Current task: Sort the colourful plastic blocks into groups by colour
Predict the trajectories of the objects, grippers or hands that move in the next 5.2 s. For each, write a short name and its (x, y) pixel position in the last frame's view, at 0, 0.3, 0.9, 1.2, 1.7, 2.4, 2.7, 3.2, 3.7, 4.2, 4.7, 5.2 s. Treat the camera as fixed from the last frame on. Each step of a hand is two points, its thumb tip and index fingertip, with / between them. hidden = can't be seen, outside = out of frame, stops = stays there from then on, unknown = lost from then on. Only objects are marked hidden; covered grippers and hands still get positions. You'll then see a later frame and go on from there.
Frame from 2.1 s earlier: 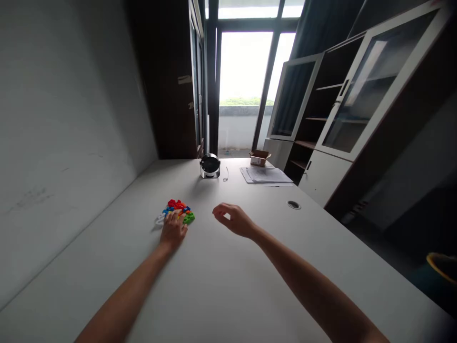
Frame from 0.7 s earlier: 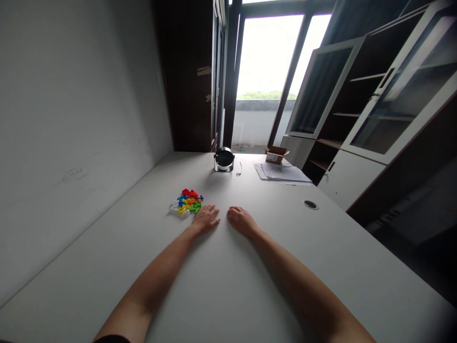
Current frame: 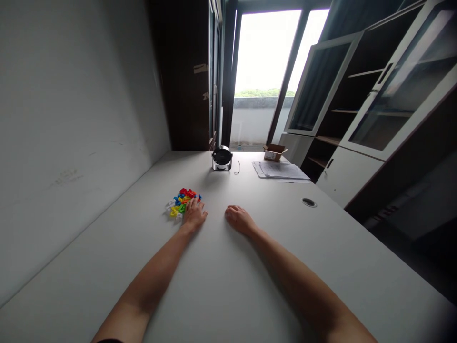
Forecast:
blue plastic block: (199, 197) (199, 197) (199, 197) (199, 197) (198, 202) (198, 200) (220, 206) (225, 209) stops
left hand: (207, 212)/(206, 206) (207, 212)/(207, 207) (202, 203)/(202, 197) (200, 201)/(200, 197) (196, 205)/(197, 202) (197, 203)/(197, 200) (218, 207)/(219, 207) (223, 213)/(224, 210) (222, 206)/(225, 210) (223, 211)/(223, 207) stops

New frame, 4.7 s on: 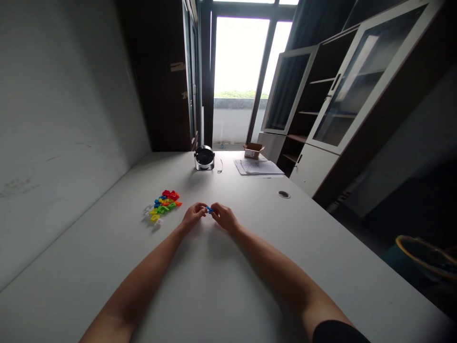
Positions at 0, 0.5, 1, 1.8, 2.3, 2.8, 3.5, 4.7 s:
blue plastic block: (209, 211) (209, 209) (210, 209) (209, 209) (209, 209) (224, 199) (221, 200) (219, 197)
orange plastic block: (179, 205) (179, 205) (179, 205) (179, 205) (179, 205) (174, 205) (187, 204) (188, 204)
left hand: (208, 210)/(208, 207) (207, 210)/(207, 207) (208, 211)/(209, 208) (207, 213)/(206, 209) (204, 213)/(206, 209) (190, 208)/(192, 206) (193, 210)/(194, 207) (193, 211)/(194, 208)
right hand: (213, 213)/(211, 212) (212, 212)/(210, 206) (211, 214)/(209, 207) (210, 212)/(210, 207) (211, 212)/(210, 208) (227, 204)/(222, 198) (222, 208)/(220, 203) (216, 208)/(217, 199)

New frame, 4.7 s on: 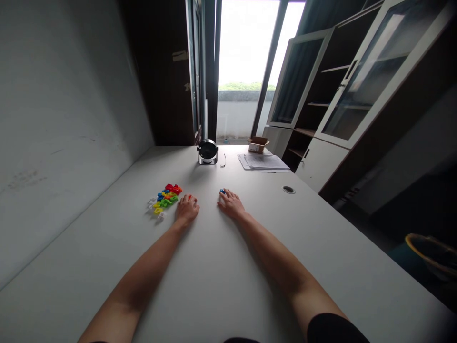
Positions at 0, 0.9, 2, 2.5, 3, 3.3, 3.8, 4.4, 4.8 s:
orange plastic block: (191, 198) (198, 203) (203, 202) (209, 205) stops
left hand: (196, 205)/(197, 202) (200, 205)/(202, 203) (204, 206)/(203, 204) (206, 207)/(208, 205) (208, 207)/(209, 202) stops
right hand: (219, 203)/(220, 193) (220, 203)/(219, 197) (215, 206)/(213, 206) (214, 207)/(213, 208) (213, 206)/(213, 206) (213, 207)/(212, 204) (213, 206)/(214, 205) stops

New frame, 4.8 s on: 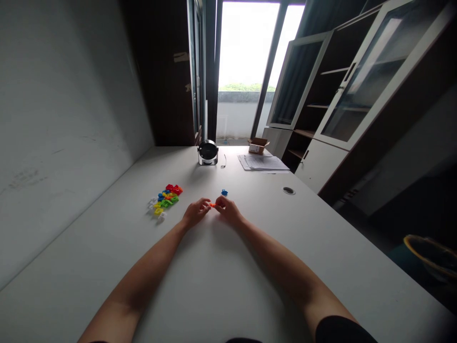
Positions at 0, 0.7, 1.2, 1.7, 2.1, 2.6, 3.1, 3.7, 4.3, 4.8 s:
orange plastic block: (213, 205) (211, 205) (211, 204) (239, 193) stops
green plastic block: (175, 199) (175, 199) (175, 199) (175, 199) (175, 199) (173, 199) (186, 201) (201, 203) (204, 206) (208, 207)
left hand: (210, 207)/(211, 202) (211, 208)/(210, 206) (210, 207)/(210, 204) (207, 206)/(209, 206) (206, 206)/(208, 206) (192, 201)/(192, 197) (200, 206)/(202, 200) (199, 205)/(201, 200) (203, 209)/(206, 203) (208, 211)/(208, 207)
right hand: (215, 206)/(217, 206) (214, 207)/(214, 206) (216, 207)/(215, 207) (242, 193)/(239, 193) (241, 196)/(240, 193) (241, 196)/(241, 194) (241, 195)/(240, 193) (242, 194)/(240, 191) (213, 211)/(211, 214) (215, 207)/(217, 211)

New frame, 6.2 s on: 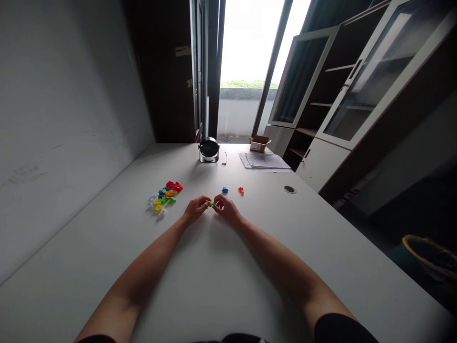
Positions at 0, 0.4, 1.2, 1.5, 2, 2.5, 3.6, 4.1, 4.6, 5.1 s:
green plastic block: (213, 204) (212, 202) (212, 203) (211, 202) (220, 195) (258, 186) (262, 191) stops
green plastic block: (171, 200) (171, 200) (171, 200) (171, 200) (171, 200) (171, 200) (174, 200) (198, 200) (204, 199) (212, 200)
left hand: (210, 203)/(211, 202) (211, 204)/(212, 199) (209, 202)/(212, 202) (210, 205)/(212, 201) (208, 206)/(211, 200) (211, 207)/(213, 205) (192, 198)/(193, 199) (193, 202)/(198, 196) (201, 202)/(204, 198) (208, 203)/(211, 201)
right hand: (213, 207)/(215, 204) (213, 206)/(215, 202) (213, 207)/(212, 205) (214, 204)/(215, 203) (223, 198)/(222, 196) (260, 189)/(261, 187) (239, 190)/(236, 190) (222, 203)/(220, 205) (212, 204)/(211, 205) (211, 204)/(213, 202)

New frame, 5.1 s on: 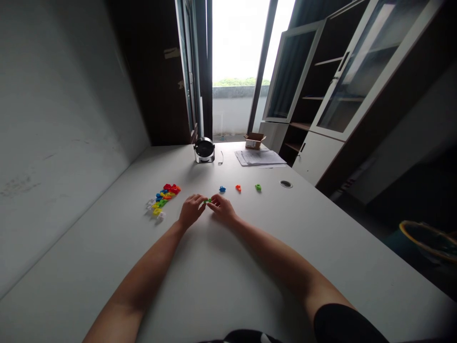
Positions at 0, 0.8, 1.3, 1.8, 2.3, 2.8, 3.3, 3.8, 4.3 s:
green plastic block: (209, 200) (210, 203) (211, 203) (209, 203) (207, 201) (222, 191) (265, 188) (263, 188) hidden
left hand: (205, 203)/(209, 201) (208, 203)/(209, 201) (209, 204)/(209, 202) (206, 201)/(208, 201) (206, 202)/(206, 201) (204, 203)/(206, 198) (206, 207)/(210, 203) (202, 204)/(205, 203) (182, 200)/(182, 198)
right hand: (208, 204)/(211, 202) (213, 205)/(211, 199) (211, 203)/(210, 200) (211, 204)/(210, 200) (210, 205)/(210, 201) (223, 193)/(223, 190) (266, 189)/(268, 187) (269, 188)/(268, 186) (264, 186)/(262, 184)

